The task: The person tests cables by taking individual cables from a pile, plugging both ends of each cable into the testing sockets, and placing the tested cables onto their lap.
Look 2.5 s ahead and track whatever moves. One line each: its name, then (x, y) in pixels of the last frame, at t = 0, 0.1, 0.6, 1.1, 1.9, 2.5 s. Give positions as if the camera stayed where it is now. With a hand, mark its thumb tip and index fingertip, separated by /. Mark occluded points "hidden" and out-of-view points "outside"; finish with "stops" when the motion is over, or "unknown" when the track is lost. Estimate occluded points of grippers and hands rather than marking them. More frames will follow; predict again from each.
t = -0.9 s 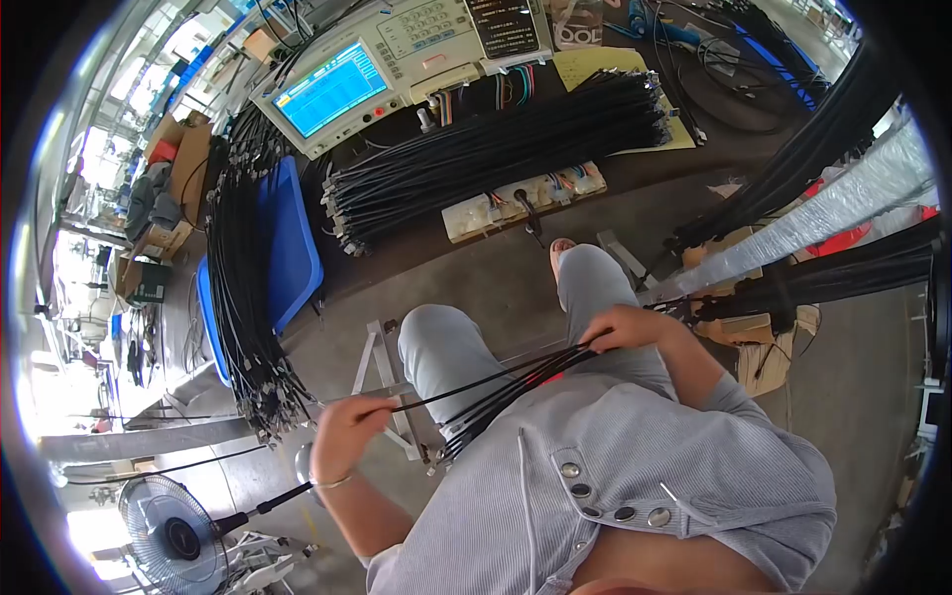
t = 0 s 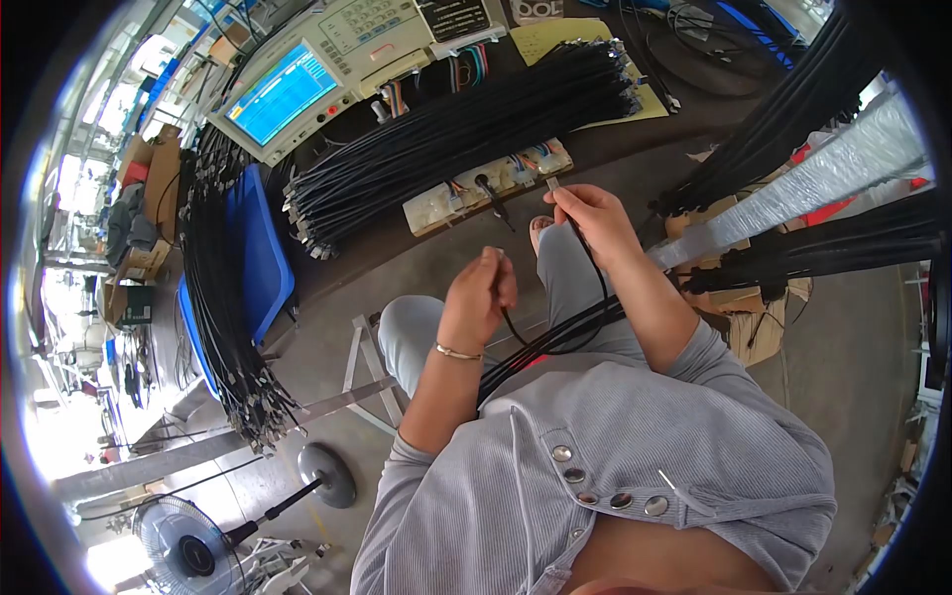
black cable with metal plugs: (565, 351) (569, 354) (540, 341) (545, 338) (539, 345) (545, 322)
left hand: (497, 254)/(509, 270) (483, 246)/(502, 258) (467, 218)/(475, 226) (456, 219)/(474, 227) (443, 255)/(469, 256) (442, 237)/(464, 239)
right hand: (559, 193)/(550, 198) (560, 190)/(551, 199) (570, 189)/(557, 203) (560, 186)/(555, 192) (575, 181)/(558, 201) (568, 167)/(554, 189)

